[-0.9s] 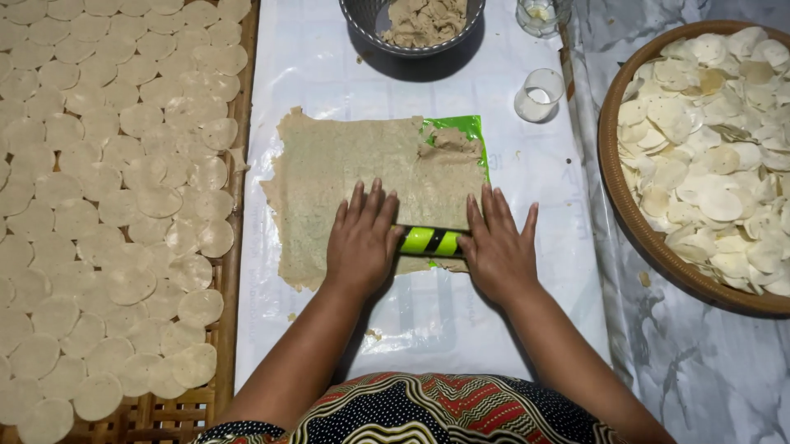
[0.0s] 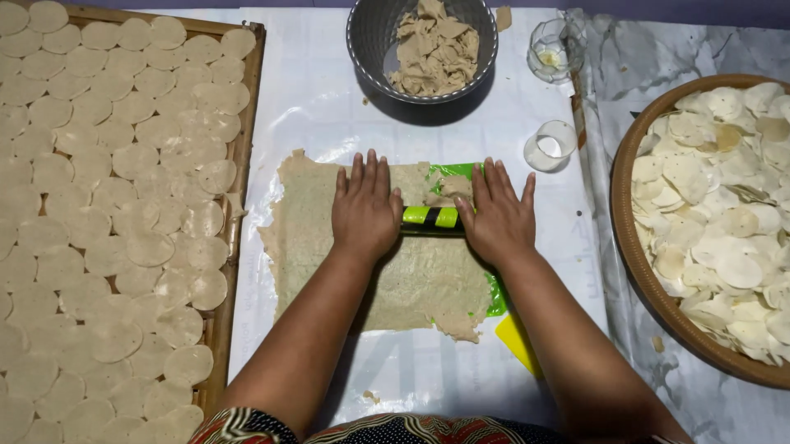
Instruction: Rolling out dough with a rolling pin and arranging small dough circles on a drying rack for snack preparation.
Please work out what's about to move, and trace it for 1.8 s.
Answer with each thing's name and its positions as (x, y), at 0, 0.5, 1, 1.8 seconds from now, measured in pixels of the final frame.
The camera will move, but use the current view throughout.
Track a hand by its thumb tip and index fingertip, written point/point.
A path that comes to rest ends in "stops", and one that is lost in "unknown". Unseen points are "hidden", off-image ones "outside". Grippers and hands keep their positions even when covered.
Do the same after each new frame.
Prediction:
green and black striped rolling pin: (432, 220) (434, 198) (425, 156) (419, 149)
left hand: (398, 191)/(383, 163) (396, 203)/(383, 169) (385, 113)/(364, 95) (365, 170)/(358, 135)
right hand: (456, 195)/(476, 171) (455, 206)/(480, 174) (443, 105)/(465, 94) (474, 166)/(466, 131)

